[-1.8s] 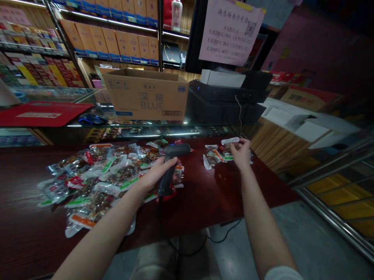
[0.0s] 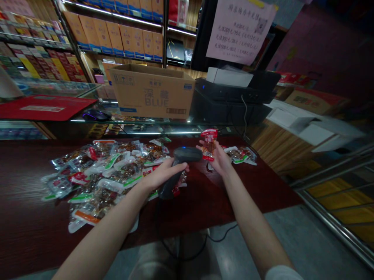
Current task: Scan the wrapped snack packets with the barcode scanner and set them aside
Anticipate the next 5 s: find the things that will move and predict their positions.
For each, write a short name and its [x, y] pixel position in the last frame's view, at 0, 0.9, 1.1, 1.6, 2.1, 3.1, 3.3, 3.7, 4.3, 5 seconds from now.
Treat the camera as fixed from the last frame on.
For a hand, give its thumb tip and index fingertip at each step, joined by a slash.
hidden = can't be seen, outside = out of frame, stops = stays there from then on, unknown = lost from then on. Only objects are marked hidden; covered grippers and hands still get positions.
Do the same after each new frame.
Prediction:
black barcode scanner: [178, 166] [165, 158] [153, 152] [155, 154] [163, 161] [172, 165] [173, 164] [160, 155] [142, 147] [147, 149]
red snack packet: [209, 144] [225, 145] [221, 149] stops
orange-edged clear snack packet: [182, 178] [182, 178] [182, 178] [176, 176] [205, 148] [200, 152] [199, 153] [228, 151] [228, 154] [228, 154]
left hand: [189, 164]/[186, 168] [174, 148]/[176, 156] [160, 140]/[162, 148] [163, 143]/[165, 150] [173, 152]/[175, 160] [182, 160]/[182, 168] [183, 160]/[182, 166] [168, 145]/[172, 152] [146, 134]/[150, 140] [152, 136]/[158, 144]
right hand: [216, 139]/[206, 140] [226, 149]/[232, 141] [229, 152]/[230, 143] [179, 170]/[184, 169] [210, 144]/[212, 142] unknown

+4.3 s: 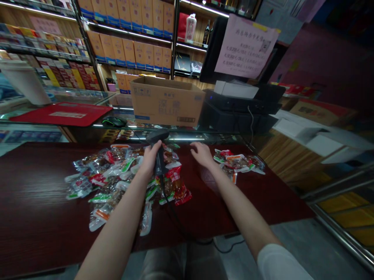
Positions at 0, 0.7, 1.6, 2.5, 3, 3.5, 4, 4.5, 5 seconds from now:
black barcode scanner: [158, 152] [163, 154] [185, 168] [180, 163] [163, 154] [162, 148] [185, 162] [198, 168] [199, 170]
green-edged clear snack packet: hidden [183, 144] [227, 166] [244, 160] [238, 165] [238, 165] hidden hidden hidden
red snack packet: [181, 192] [181, 192] [181, 192] [181, 192] [181, 192] [184, 183] [229, 157] [230, 160] [247, 169]
left hand: [163, 140]/[165, 146] [169, 143]/[172, 150] [195, 164]/[194, 169] [189, 155]/[190, 161] [168, 141]/[174, 148] [169, 137]/[172, 144] [198, 149]/[198, 156] [209, 162]/[208, 170] [209, 165]/[208, 173]
right hand: [194, 149]/[191, 146] [185, 148]/[189, 141] [218, 159]/[220, 156] [245, 155]/[243, 152] [230, 158]/[227, 153] [178, 170]/[185, 162] [235, 147]/[237, 148] [241, 152]/[241, 151] [258, 152]/[238, 149]

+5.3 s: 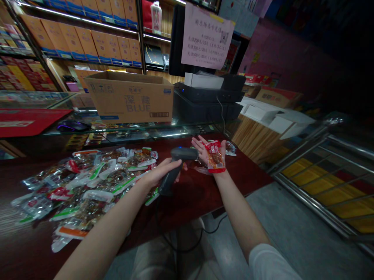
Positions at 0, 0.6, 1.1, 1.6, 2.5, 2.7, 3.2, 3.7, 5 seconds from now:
black barcode scanner: [175, 166] [180, 172] [176, 168] [156, 157] [107, 161] [101, 162] [117, 166] [125, 166] [169, 169]
red snack packet: [215, 156] [213, 156] [208, 151] [217, 149] [217, 171] stops
green-edged clear snack packet: [152, 194] [152, 194] [152, 194] [152, 194] [152, 194] [152, 194] [155, 177] [167, 167] [205, 155]
left hand: [183, 160]/[186, 168] [189, 166]/[190, 177] [184, 161]/[187, 170] [163, 142]/[167, 150] [110, 148]/[116, 152] [103, 152]/[106, 154] [115, 156]/[117, 157] [126, 157]/[126, 156] [175, 163]/[177, 168]
right hand: [223, 138]/[200, 136] [217, 140]/[199, 136] [212, 136]/[211, 134] [209, 142]/[220, 134] [160, 177]/[161, 169] [160, 176]/[161, 169] [157, 183]/[158, 167] [168, 172]/[171, 165] [210, 148]/[202, 149]

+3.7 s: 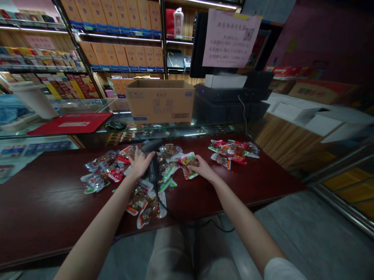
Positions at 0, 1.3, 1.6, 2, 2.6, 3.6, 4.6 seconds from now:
black barcode scanner: [153, 159] [189, 164] [191, 166] [192, 168] [180, 153] [166, 157] [183, 174]
green-edged clear snack packet: [188, 163] [224, 153] [222, 153] [219, 152] [238, 146] [232, 150] [232, 150]
red snack packet: hidden hidden hidden hidden [189, 169] hidden [213, 155]
left hand: [154, 152]/[153, 151] [196, 159]/[197, 165] [196, 160]/[198, 166] [199, 162]/[199, 170] [184, 143]/[187, 151] [166, 147]/[173, 156] [187, 166]/[191, 176]
right hand: [187, 167]/[191, 161] [230, 148]/[222, 149] [227, 150]/[223, 147] [224, 150]/[218, 146] [236, 148]/[238, 142] unknown

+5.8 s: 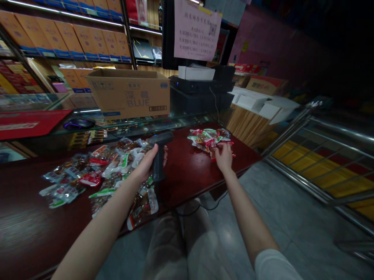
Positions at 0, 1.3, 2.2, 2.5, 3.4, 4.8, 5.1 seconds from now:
black barcode scanner: [159, 153] [141, 147] [142, 148] [143, 145] [170, 140] [183, 150] [173, 147]
green-edged clear snack packet: hidden [153, 148] [176, 162] [187, 160] [203, 154] [205, 136] [210, 135]
left hand: [159, 143]/[167, 151] [137, 134]/[150, 143] [137, 135]/[150, 143] [141, 131]/[149, 140] [165, 136]/[174, 138] [184, 142]/[189, 148] [170, 137]/[179, 144]
right hand: [215, 150]/[214, 146] [153, 146]/[156, 142] [189, 164]/[188, 156] [195, 163]/[196, 158] [204, 162]/[206, 159] [203, 143]/[209, 139] [213, 138]/[219, 129]

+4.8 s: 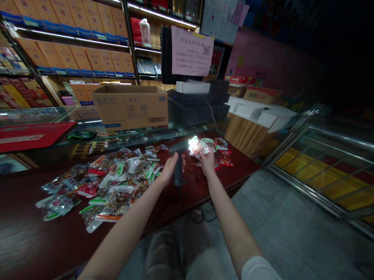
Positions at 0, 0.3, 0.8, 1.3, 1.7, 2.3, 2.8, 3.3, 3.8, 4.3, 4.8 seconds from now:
black barcode scanner: [178, 160] [168, 158] [163, 157] [144, 151] [146, 151] [158, 156] [163, 157] [159, 157] [150, 154] [130, 153] [134, 153]
clear packet of brown snack: [160, 149] hidden hidden hidden [163, 146] [186, 140] [183, 143] [204, 139] [204, 143] hidden hidden
green-edged clear snack packet: hidden hidden hidden hidden hidden hidden hidden hidden hidden [143, 149] [150, 145]
left hand: [178, 152]/[185, 158] [165, 148]/[175, 154] [163, 146]/[170, 154] [142, 139]/[152, 151] [144, 140]/[153, 151] [159, 146]/[165, 154] [165, 148]/[170, 158] [158, 145]/[167, 152] [149, 142]/[159, 149] [126, 139]/[140, 146] [130, 140]/[144, 146]
right hand: [199, 153]/[205, 148] [209, 147]/[214, 139] [210, 144]/[212, 142] [161, 147]/[165, 141] [166, 151]/[169, 145] [189, 147]/[193, 140] [188, 146]/[189, 141] [205, 140]/[208, 135] [206, 143]/[207, 141] [159, 149]/[161, 145] [155, 152]/[159, 145]

